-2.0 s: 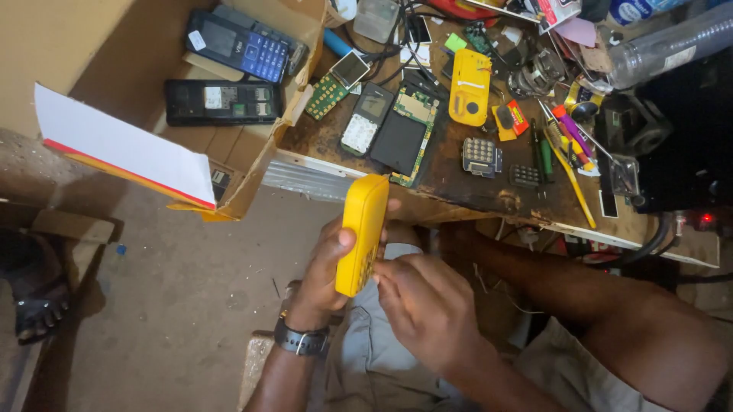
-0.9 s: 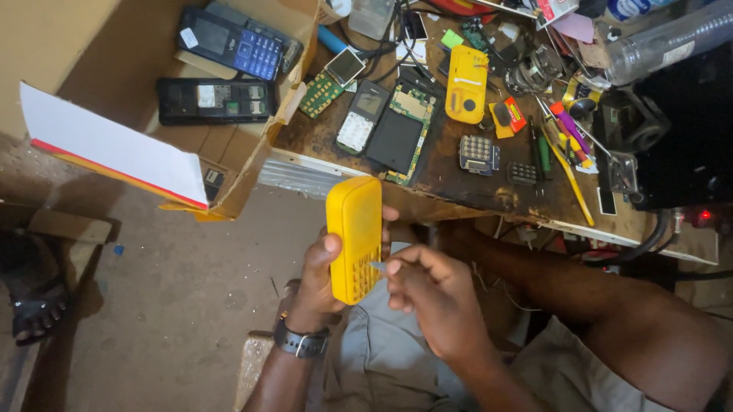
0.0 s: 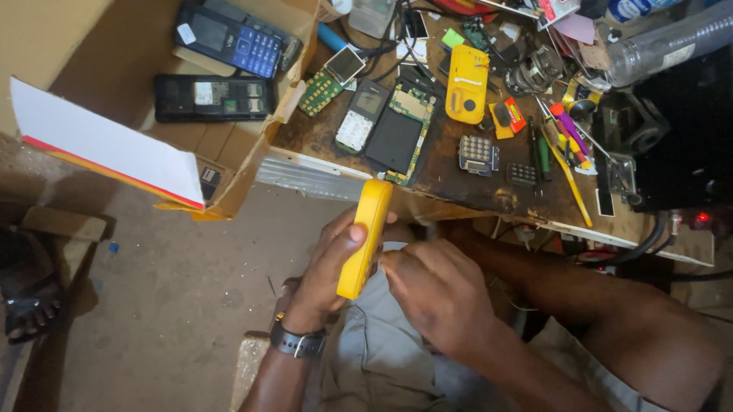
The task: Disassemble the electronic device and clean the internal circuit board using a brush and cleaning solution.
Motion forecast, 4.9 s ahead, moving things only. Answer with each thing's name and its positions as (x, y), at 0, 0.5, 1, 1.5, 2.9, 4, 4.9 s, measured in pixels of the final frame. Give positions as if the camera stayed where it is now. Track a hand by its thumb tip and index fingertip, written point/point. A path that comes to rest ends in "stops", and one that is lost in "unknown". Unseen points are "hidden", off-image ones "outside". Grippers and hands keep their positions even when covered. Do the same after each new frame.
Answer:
left hand: (361, 227)/(395, 219) (359, 235)/(394, 216) (355, 250)/(397, 209) (361, 248)/(399, 211) (371, 243)/(401, 212) (362, 247)/(396, 216) (362, 237)/(403, 218)
right hand: (390, 264)/(383, 266) (390, 265)/(391, 277) (392, 266)/(394, 279) (396, 272)/(395, 273) (396, 276)/(394, 267) (394, 273)/(390, 271) (388, 281)/(383, 270)

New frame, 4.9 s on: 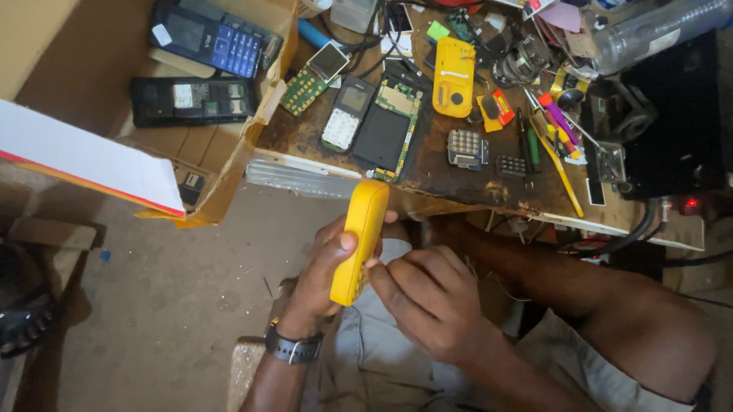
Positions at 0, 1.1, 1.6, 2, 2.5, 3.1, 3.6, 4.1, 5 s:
small metal razor blade: hidden hidden (375, 269) (379, 270) (378, 279) (372, 282) stops
left hand: (351, 238)/(393, 217) (363, 241)/(396, 216) (360, 240)/(392, 215) (350, 241)/(393, 214) (336, 233)/(391, 215) (347, 229)/(389, 215) (341, 237)/(382, 211) (330, 244)/(385, 202) (338, 249)/(380, 203)
right hand: (378, 281)/(373, 270) (387, 280)/(379, 272) (385, 273)/(384, 268) (390, 272)/(383, 267) (385, 279)/(382, 275) (379, 281)/(377, 278) (375, 288)/(388, 308) (381, 283)/(381, 295) (379, 286)/(378, 284)

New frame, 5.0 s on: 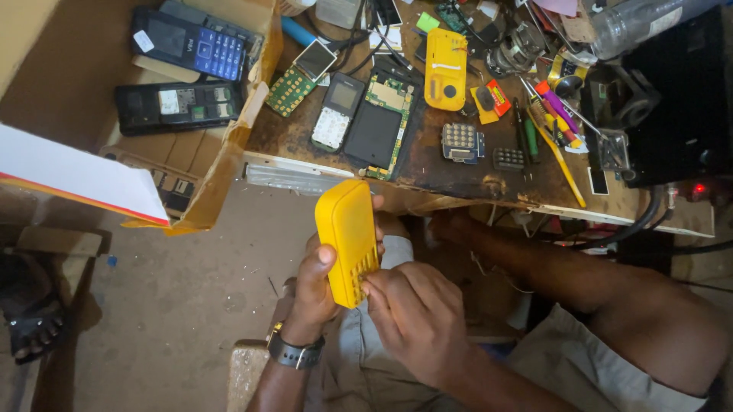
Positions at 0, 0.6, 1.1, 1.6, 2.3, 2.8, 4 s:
small metal razor blade: (363, 283) (364, 283) (364, 277) (358, 286) (360, 290) (362, 293) (350, 298)
left hand: (328, 250)/(373, 201) (334, 260)/(376, 209) (338, 248)/(371, 205) (324, 268)/(365, 226) (336, 285)/(373, 204) (320, 288)/(374, 226) (323, 286)/(376, 225)
right hand: (372, 286)/(371, 284) (375, 285)/(378, 308) (374, 279)/(383, 291) (366, 290)/(367, 289) (365, 293)/(368, 295) (372, 298)/(375, 309) (363, 304)/(361, 305)

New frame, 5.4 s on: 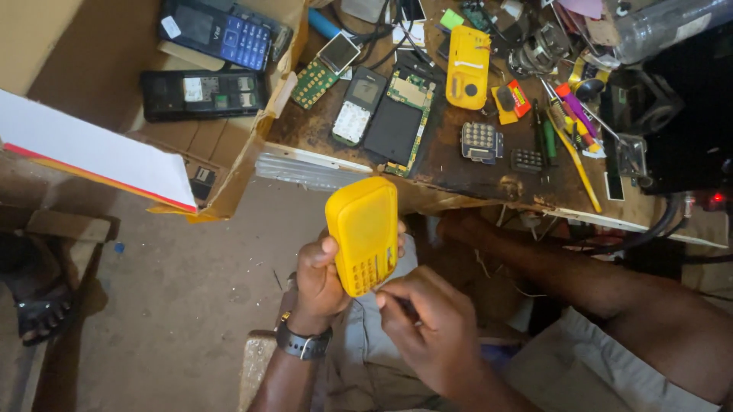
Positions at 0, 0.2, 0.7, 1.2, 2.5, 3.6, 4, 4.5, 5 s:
yellow phone front casing: (364, 236) (368, 237) (382, 239) (374, 238) (385, 230) (365, 231) (366, 232) (376, 231) (361, 231)
small metal razor blade: (374, 291) (370, 291) (368, 290) (376, 290) hidden (389, 267) (379, 285) (378, 281) (374, 286)
left hand: (330, 244)/(386, 209) (346, 256)/(384, 208) (365, 266)/(392, 200) (353, 263)/(389, 205) (378, 244)/(387, 190) (351, 245)/(377, 201) (350, 244)/(378, 201) (367, 242)/(378, 185) (348, 248)/(372, 198)
right hand: (383, 297)/(381, 298) (378, 298)/(378, 295) (377, 296)/(379, 299) (384, 295)/(385, 301) (389, 284)/(385, 283) (399, 272)/(394, 280) (388, 291)/(386, 288) (385, 286)/(385, 291) (380, 282)/(378, 301)

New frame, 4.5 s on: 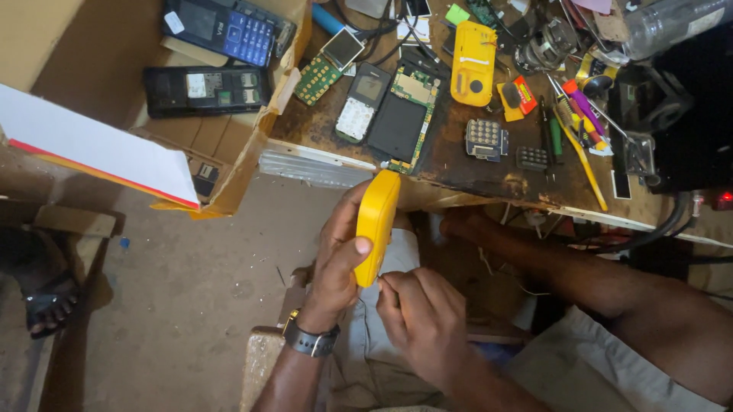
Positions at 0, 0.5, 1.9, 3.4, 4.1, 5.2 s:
yellow phone front casing: (377, 228) (362, 228) (357, 232) (368, 229) (353, 219) (365, 222)
small metal razor blade: (379, 278) (376, 283) (365, 286) (367, 285) hidden (372, 270)
left hand: (369, 240)/(380, 182) (349, 246)/(374, 194) (343, 251)/(373, 204) (357, 243)/(372, 186) (338, 227)/(359, 188) (358, 231)/(369, 184)
right hand: (386, 283)/(386, 288) (381, 279)/(379, 298) (369, 287)/(381, 310) (373, 283)/(374, 300) (409, 269)/(407, 277) (377, 279)/(388, 292)

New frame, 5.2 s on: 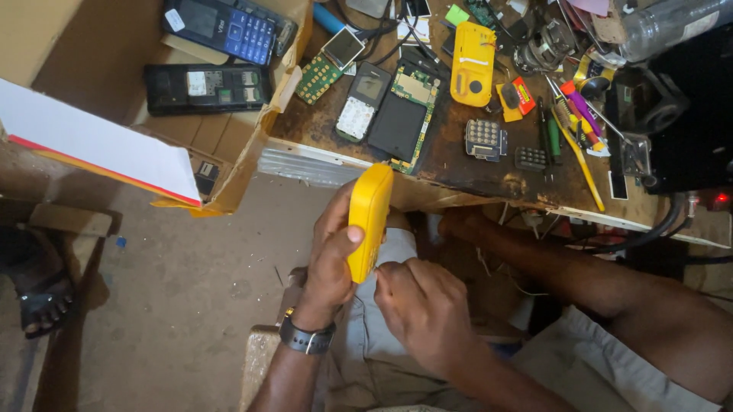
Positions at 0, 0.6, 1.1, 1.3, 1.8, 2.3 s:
yellow phone front casing: (369, 221) (363, 222) (360, 233) (347, 228) (350, 232) (369, 243)
left hand: (362, 230)/(373, 183) (350, 235)/(373, 189) (341, 259)/(374, 201) (323, 254)/(367, 191) (332, 256)/(369, 202) (343, 279)/(390, 213)
right hand: (381, 278)/(391, 292) (383, 277)/(386, 277) (379, 281)/(374, 297) (411, 264)/(400, 275) (388, 278)/(385, 277) (385, 277)/(381, 294)

